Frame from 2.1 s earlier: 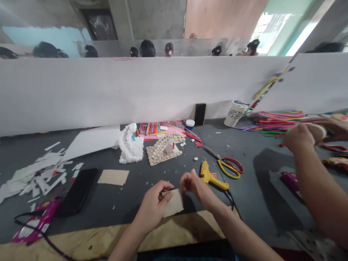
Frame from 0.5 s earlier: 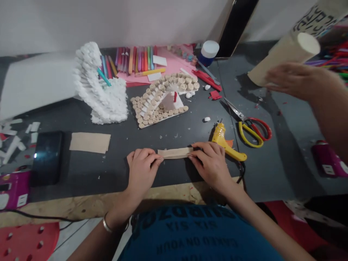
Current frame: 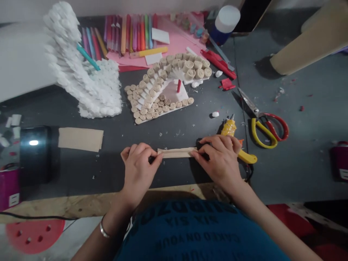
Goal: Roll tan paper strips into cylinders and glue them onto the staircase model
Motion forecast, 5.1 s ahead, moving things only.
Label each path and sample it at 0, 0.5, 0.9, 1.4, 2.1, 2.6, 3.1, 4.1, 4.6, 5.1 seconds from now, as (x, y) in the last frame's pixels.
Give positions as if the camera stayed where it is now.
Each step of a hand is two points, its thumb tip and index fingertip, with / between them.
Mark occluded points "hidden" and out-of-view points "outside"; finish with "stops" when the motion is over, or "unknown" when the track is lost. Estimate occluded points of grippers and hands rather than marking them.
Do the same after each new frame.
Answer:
tan paper strip: (177, 153) (181, 151) (182, 153) (187, 156) (178, 158) (174, 143) (175, 144) (177, 144) (176, 143) (173, 145)
left hand: (161, 154)/(156, 161) (171, 164)/(182, 156) (186, 181)/(190, 159) (182, 166)/(187, 157) (173, 156)/(172, 162) (160, 141)/(162, 145) (157, 145)/(159, 146) (164, 144)/(162, 145) (161, 143)/(161, 145) (158, 146)/(158, 147)
right hand: (194, 151)/(201, 156) (195, 148)/(202, 150) (197, 152)/(199, 150) (195, 157)/(194, 159) (186, 153)/(188, 156) (186, 137)/(188, 139) (192, 144)/(189, 144) (191, 139)/(193, 141) (191, 143)/(190, 144) (190, 149)/(187, 147)

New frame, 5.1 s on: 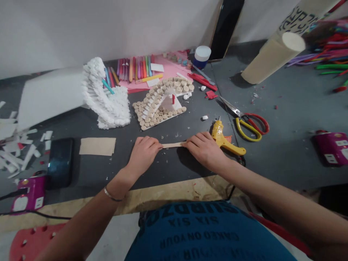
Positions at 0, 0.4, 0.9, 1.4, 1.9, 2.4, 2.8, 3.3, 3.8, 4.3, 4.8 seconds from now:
tan paper strip: (173, 145) (171, 144) (171, 144) (171, 143) (170, 139) (163, 140) (163, 142) (163, 142) (162, 140) (162, 137) (161, 140)
left hand: (160, 147)/(161, 148) (162, 145)/(159, 148) (160, 142)/(161, 144) (163, 145)/(162, 145) (161, 139)/(161, 142) (161, 140)/(159, 146) (161, 141)/(157, 146) (158, 140)/(156, 141) (156, 140)/(155, 139) (159, 139)/(160, 137) (159, 140)/(161, 138)
right hand: (187, 146)/(185, 146) (184, 142)/(184, 144) (182, 139)/(183, 141) (182, 143)/(182, 144) (187, 140)/(180, 140) (170, 137)/(175, 140) (168, 140)/(169, 141) (168, 144)/(162, 140) (167, 141)/(163, 140) (167, 140)/(162, 137) (166, 142)/(162, 140)

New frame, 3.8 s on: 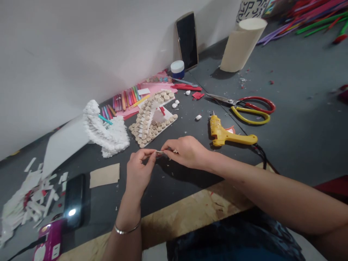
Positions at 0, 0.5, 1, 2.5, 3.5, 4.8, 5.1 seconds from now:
left hand: (155, 153)/(155, 153) (157, 152)/(159, 150) (157, 153)/(159, 151) (160, 153)/(159, 154) (159, 152)/(156, 152) (163, 156)/(160, 151) (161, 152)/(162, 148)

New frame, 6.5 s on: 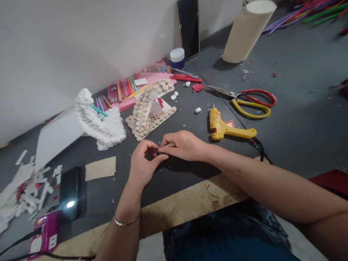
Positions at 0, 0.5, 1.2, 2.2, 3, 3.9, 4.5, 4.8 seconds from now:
tan paper strip: (159, 151) (158, 144) (158, 148) (158, 151) (158, 144) (157, 145) (157, 146) (156, 148)
left hand: (167, 154)/(159, 149) (158, 146)/(160, 141) (162, 149)/(156, 149) (167, 153)/(157, 152) (159, 146)/(161, 141) (160, 146)/(157, 144) (161, 147)/(158, 143) (163, 149)/(155, 148)
right hand: (161, 149)/(163, 150) (159, 142)/(162, 146) (162, 147)/(163, 148) (162, 152)/(163, 153) (160, 145)/(163, 146) stops

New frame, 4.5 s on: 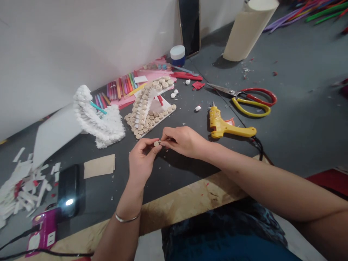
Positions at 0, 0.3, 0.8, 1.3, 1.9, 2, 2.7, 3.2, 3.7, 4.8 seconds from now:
right hand: (162, 143)/(164, 143) (161, 145)/(160, 147) (160, 142)/(162, 144) (160, 141)/(164, 142) (161, 141)/(162, 143) (160, 142)/(162, 143) (159, 144)/(160, 144) (159, 141)/(161, 141) (161, 140)/(161, 141) (223, 136)/(221, 121)

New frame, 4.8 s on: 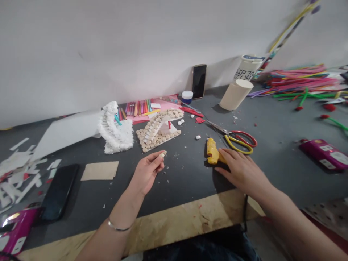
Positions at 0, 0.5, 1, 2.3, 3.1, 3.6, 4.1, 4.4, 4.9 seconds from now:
tan paper strip: (162, 155) (160, 155) (153, 152) (152, 152) (163, 159) (164, 159) stops
yellow hot glue gun: (216, 154) (227, 137) (181, 162) (185, 157) (200, 160) stops
left hand: (164, 156)/(165, 152) (159, 158)/(163, 151) (154, 153)/(157, 148) (154, 152)/(157, 148) (162, 159)/(168, 155) (164, 159)/(170, 156) (166, 160)/(170, 157) stops
right hand: (219, 163)/(217, 150) (216, 147)/(215, 145) (178, 169)/(179, 172) (182, 164)/(192, 165) (186, 165)/(169, 152) (184, 167)/(165, 156) (186, 168)/(165, 158) stops

